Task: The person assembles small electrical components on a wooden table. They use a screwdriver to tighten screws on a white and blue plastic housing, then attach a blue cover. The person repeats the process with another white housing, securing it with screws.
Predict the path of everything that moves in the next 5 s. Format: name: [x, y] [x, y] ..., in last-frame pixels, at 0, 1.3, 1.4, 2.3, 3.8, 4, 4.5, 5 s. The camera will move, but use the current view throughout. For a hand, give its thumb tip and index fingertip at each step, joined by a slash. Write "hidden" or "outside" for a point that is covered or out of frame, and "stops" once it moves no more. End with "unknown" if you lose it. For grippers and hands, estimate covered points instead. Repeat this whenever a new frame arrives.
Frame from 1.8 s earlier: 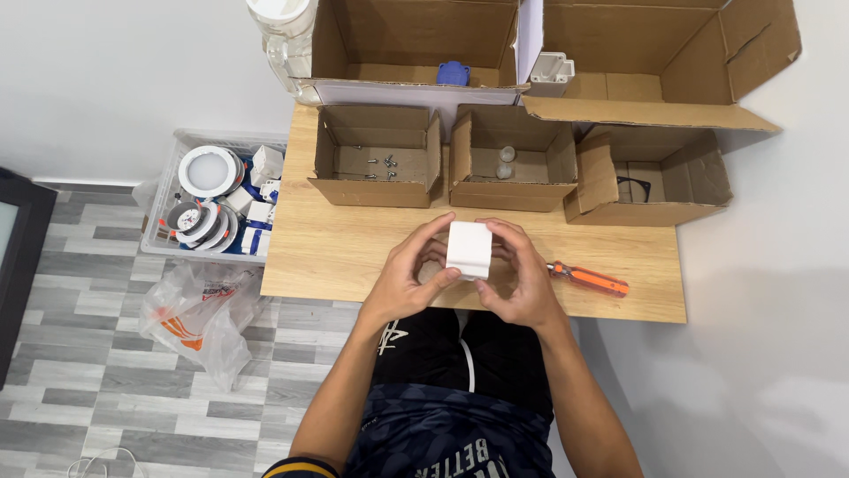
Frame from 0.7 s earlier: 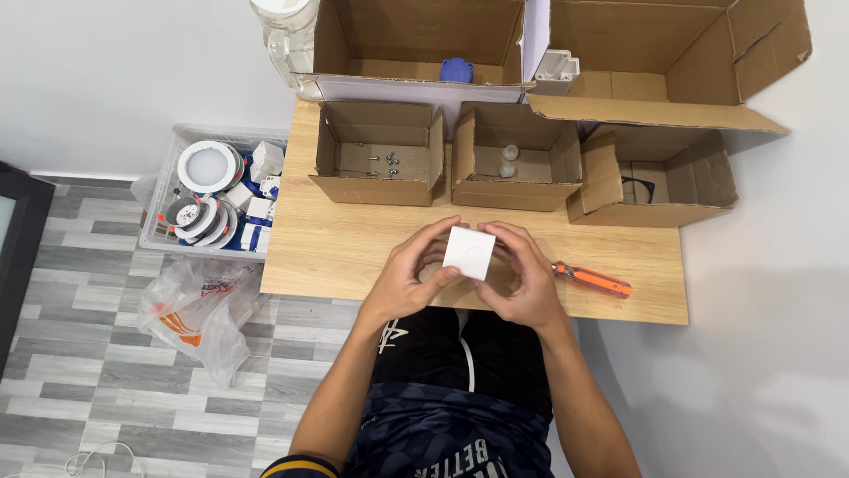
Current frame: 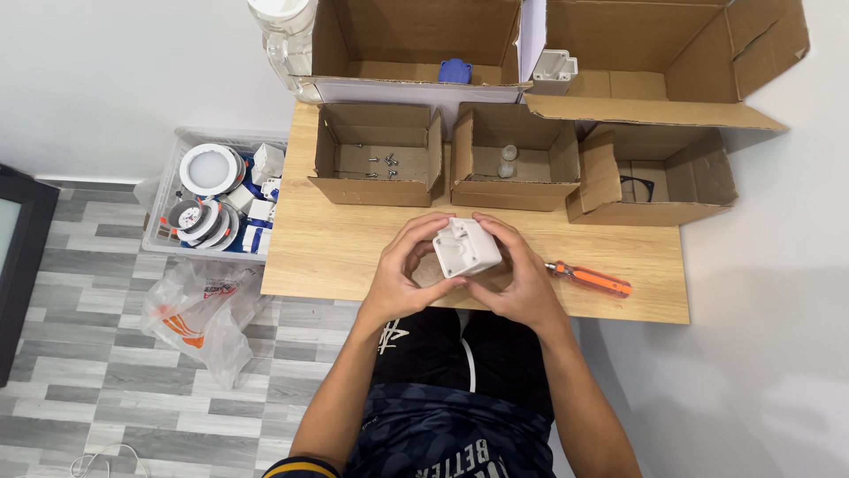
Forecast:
white plastic housing: [467, 247] [470, 251] [471, 248] [662, 31] hidden hidden [663, 91] [663, 91]
left hand: [466, 281]/[449, 221] [460, 274]/[453, 232] [456, 272]/[451, 233] [455, 283]/[458, 261] [287, 296]/[302, 281] [249, 212]/[252, 214] [284, 156]/[272, 140] [280, 168]/[278, 151]
right hand: [459, 280]/[480, 223] [462, 287]/[498, 245] [462, 283]/[503, 239] [653, 62]/[661, 48] [439, 289]/[443, 281] [443, 285]/[445, 281] [440, 272]/[443, 272] [441, 279]/[445, 273]

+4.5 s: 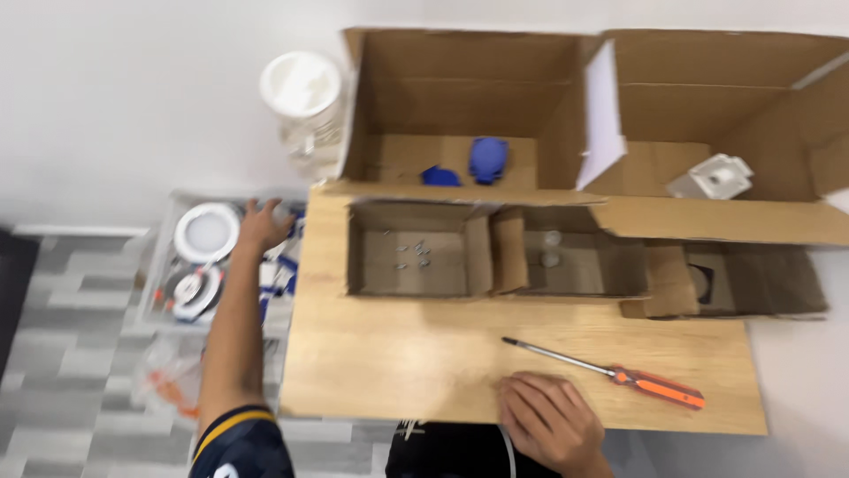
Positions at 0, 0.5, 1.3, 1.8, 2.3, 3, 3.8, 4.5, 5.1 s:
white and blue socket housing: [279, 218] [279, 224] [281, 323] [556, 453] [539, 425] [530, 414] [541, 418] [545, 419] [546, 423]
left hand: [294, 217]/[279, 199] [289, 228]/[285, 210] [314, 326]/[257, 284] [547, 448]/[524, 397] [541, 429]/[528, 380] [537, 440]/[522, 381] [543, 431]/[528, 379] stops
right hand: [503, 396]/[505, 394] [503, 402]/[506, 392] [533, 415]/[531, 408] [600, 467]/[608, 447] [530, 435]/[536, 411] [526, 420]/[520, 399] [534, 422]/[529, 402] [541, 423]/[531, 411] [540, 427]/[526, 413]

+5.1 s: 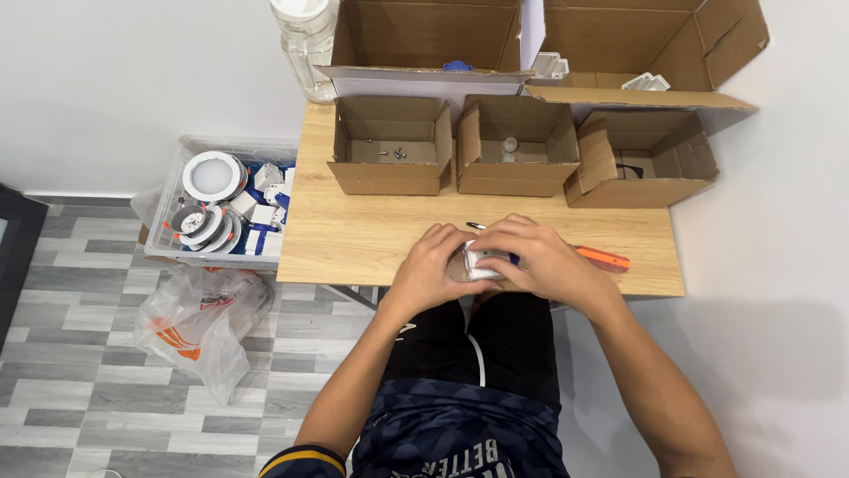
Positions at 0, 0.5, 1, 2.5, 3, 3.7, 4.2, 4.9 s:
white pitcher lid: [301, 7] [301, 7] [301, 7] [301, 7] [301, 7] outside [222, 42] [305, 145]
left hand: [489, 286]/[479, 242] [490, 285]/[478, 242] [488, 284]/[477, 242] [494, 287]/[473, 230] outside outside [210, 45]/[214, 42] [302, 153]/[283, 151]
right hand: [480, 264]/[470, 252] [483, 264]/[471, 254] [484, 265]/[472, 252] [529, 229]/[544, 210] [489, 285]/[508, 239] stops

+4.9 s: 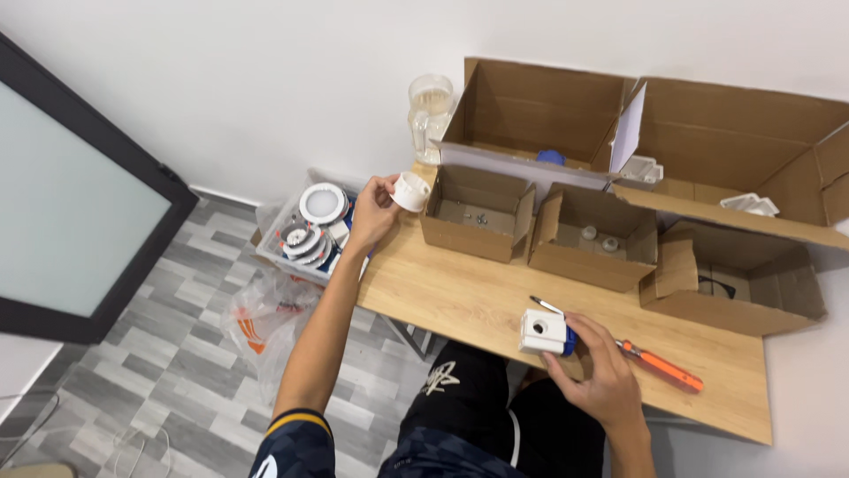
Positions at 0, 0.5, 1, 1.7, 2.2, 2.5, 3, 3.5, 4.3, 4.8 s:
white and blue socket housing: [547, 333] [546, 332] [550, 335] [545, 320] [542, 314] stops
orange-handled screwdriver: [626, 347] [626, 347] [626, 347] [631, 344] [679, 377] [673, 396] [660, 386] stops
white pitcher lid: [410, 193] [417, 191] [426, 187] stops
left hand: [406, 198]/[391, 194] [409, 209]/[403, 200] [395, 195]/[385, 189] [547, 342]/[559, 305] stops
right hand: [547, 353]/[569, 320] [546, 352]/[569, 319] [546, 356]/[568, 322] [641, 376]/[655, 357] [715, 414]/[728, 405] [726, 433]/[726, 425] [710, 423]/[709, 412] [712, 419]/[708, 409] stops

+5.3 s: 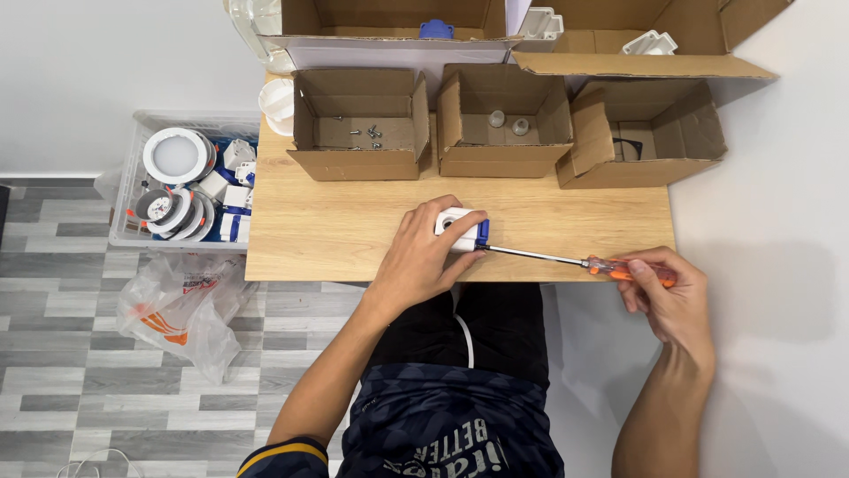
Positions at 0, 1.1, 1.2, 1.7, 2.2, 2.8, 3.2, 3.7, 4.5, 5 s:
right hand: [633, 261]/[627, 268] [627, 267]/[631, 256] [626, 270]/[636, 260] [634, 242]/[616, 258] [629, 269]/[649, 243] [635, 259]/[638, 250] [624, 255]/[626, 237] [627, 270]/[641, 254] [628, 274]/[641, 261] [633, 254]/[625, 264]

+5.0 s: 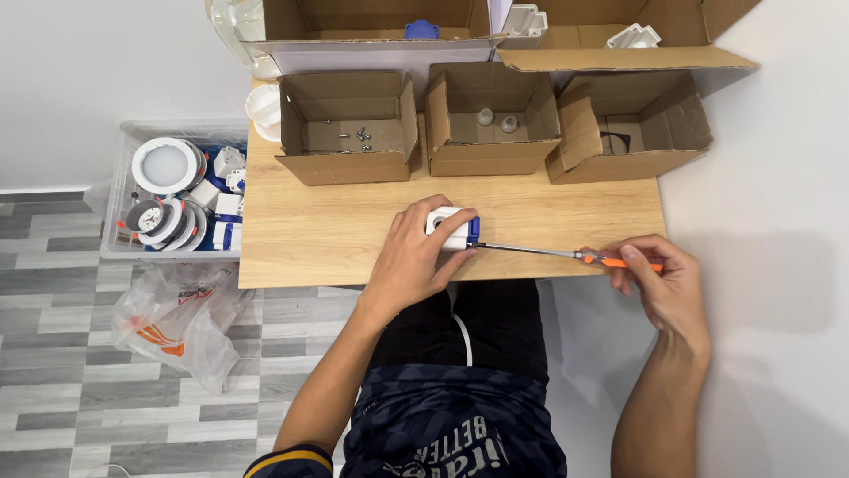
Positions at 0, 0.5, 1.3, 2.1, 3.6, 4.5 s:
orange-handled screwdriver: [580, 255] [583, 248] [577, 253] [584, 252] [605, 243] [587, 252]
left hand: [473, 250]/[471, 212] [475, 251]/[472, 212] [472, 249]/[470, 211] [474, 244]/[475, 234] [470, 257]/[478, 217] [490, 264]/[484, 226]
right hand: [624, 247]/[617, 257] [620, 267]/[639, 238] [619, 257]/[613, 241] [628, 273]/[645, 264] [669, 243]/[667, 242] [645, 245]/[644, 248]

